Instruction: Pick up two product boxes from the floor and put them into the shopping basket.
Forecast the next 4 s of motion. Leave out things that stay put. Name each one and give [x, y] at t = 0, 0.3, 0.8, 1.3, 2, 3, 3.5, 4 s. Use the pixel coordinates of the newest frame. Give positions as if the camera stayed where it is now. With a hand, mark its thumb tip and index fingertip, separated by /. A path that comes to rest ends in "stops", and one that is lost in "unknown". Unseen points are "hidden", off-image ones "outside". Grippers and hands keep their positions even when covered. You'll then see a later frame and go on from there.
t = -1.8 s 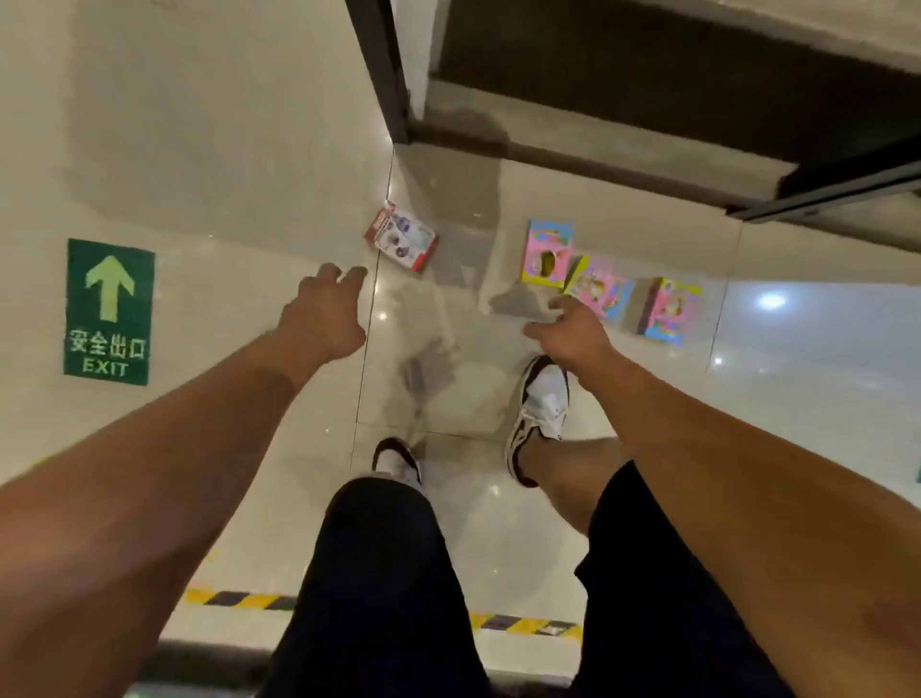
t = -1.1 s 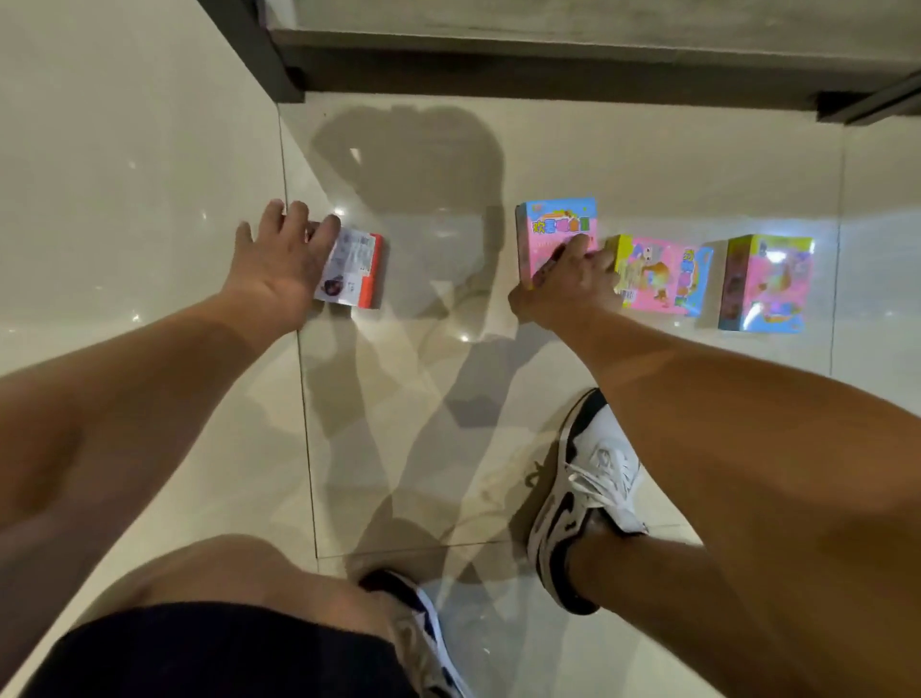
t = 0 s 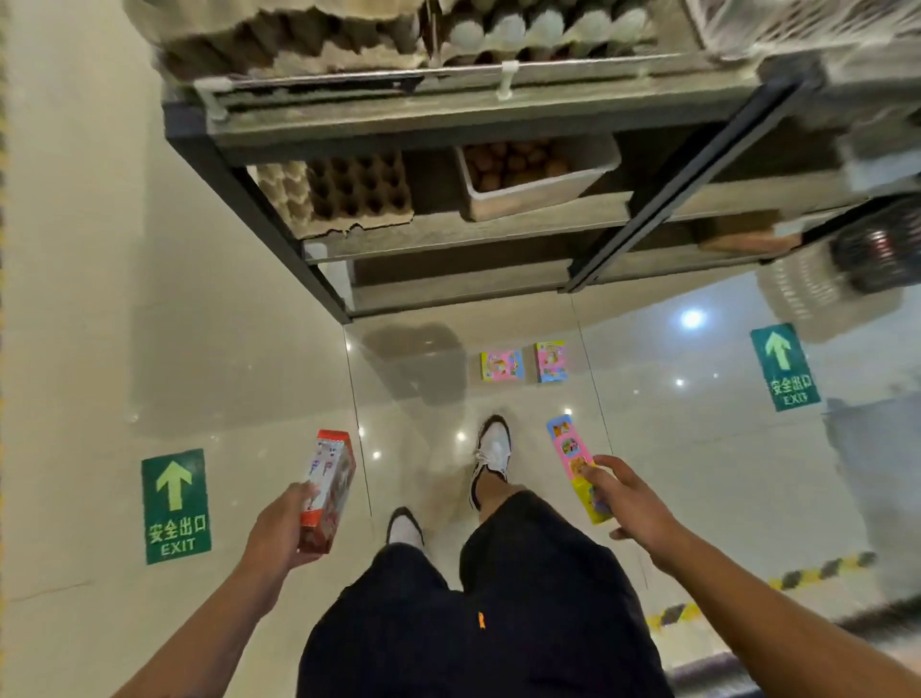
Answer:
red and white product box: [327, 489] [409, 551] [907, 468] [867, 352] outside outside outside outside
pink, blue and yellow product box: [578, 468] [679, 580] [904, 654] outside outside outside outside outside
left hand: [309, 487]/[319, 491] [388, 509]/[395, 521] [784, 447]/[760, 460] [759, 370]/[745, 383] outside outside outside outside
right hand: [586, 462]/[589, 459] [689, 584]/[683, 579] outside/[885, 656] outside outside outside outside outside

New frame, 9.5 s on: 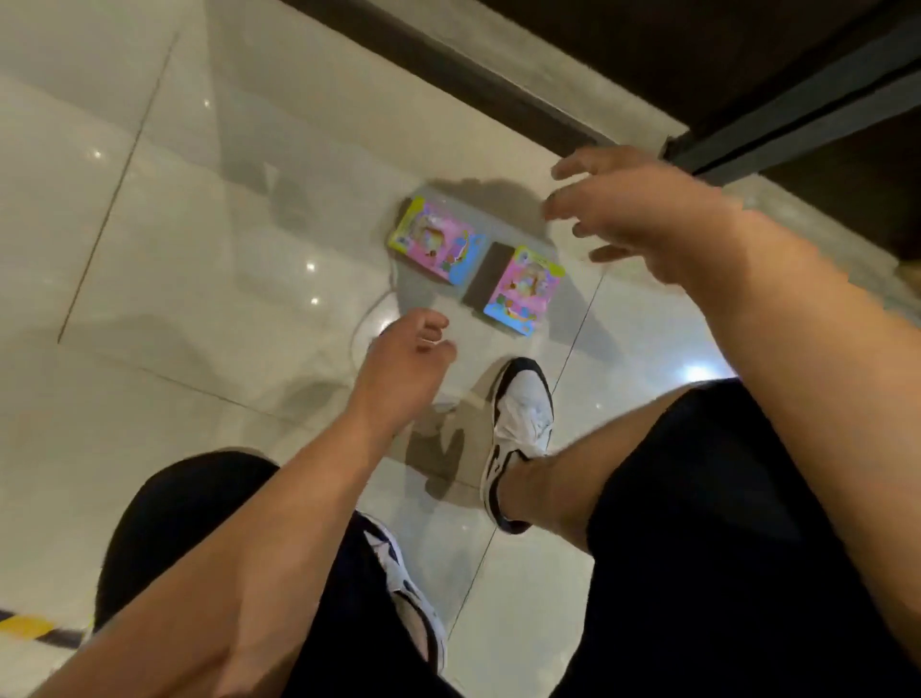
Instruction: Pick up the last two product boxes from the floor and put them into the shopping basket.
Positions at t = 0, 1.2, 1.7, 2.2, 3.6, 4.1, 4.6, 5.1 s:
pink, blue and yellow product box: [436, 239] [439, 239] [441, 248] [440, 256] outside hidden hidden hidden
pink, blue and yellow product box: [521, 289] [521, 289] [525, 303] [544, 310] [803, 579] hidden hidden hidden
left hand: [451, 347]/[449, 331] [416, 283]/[450, 231] [408, 304]/[420, 249] [441, 289]/[416, 243] outside unknown
right hand: [540, 211]/[546, 174] [554, 305]/[512, 248] [563, 318]/[519, 269] [557, 355]/[553, 287] outside/[865, 629] unknown

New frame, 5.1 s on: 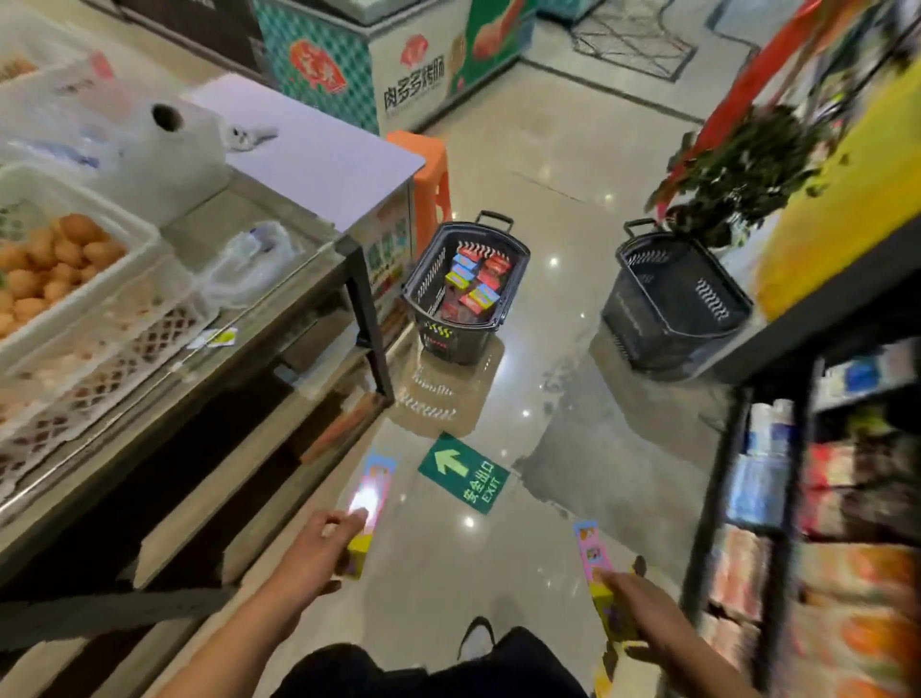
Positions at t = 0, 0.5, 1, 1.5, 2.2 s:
pink, blue and yellow product box: [364, 514] [364, 417] [470, 240] [479, 245] [471, 251]
pink, blue and yellow product box: [597, 576] [580, 366] [638, 344] [599, 203] [496, 230]
left hand: [365, 515]/[356, 530] [374, 405]/[366, 429] [475, 236]/[457, 252] [484, 242]/[478, 253] [489, 249]/[466, 259]
right hand: [601, 573]/[601, 596] [584, 363]/[586, 373] [631, 329]/[635, 358] [602, 199]/[602, 211] [500, 241]/[504, 235]

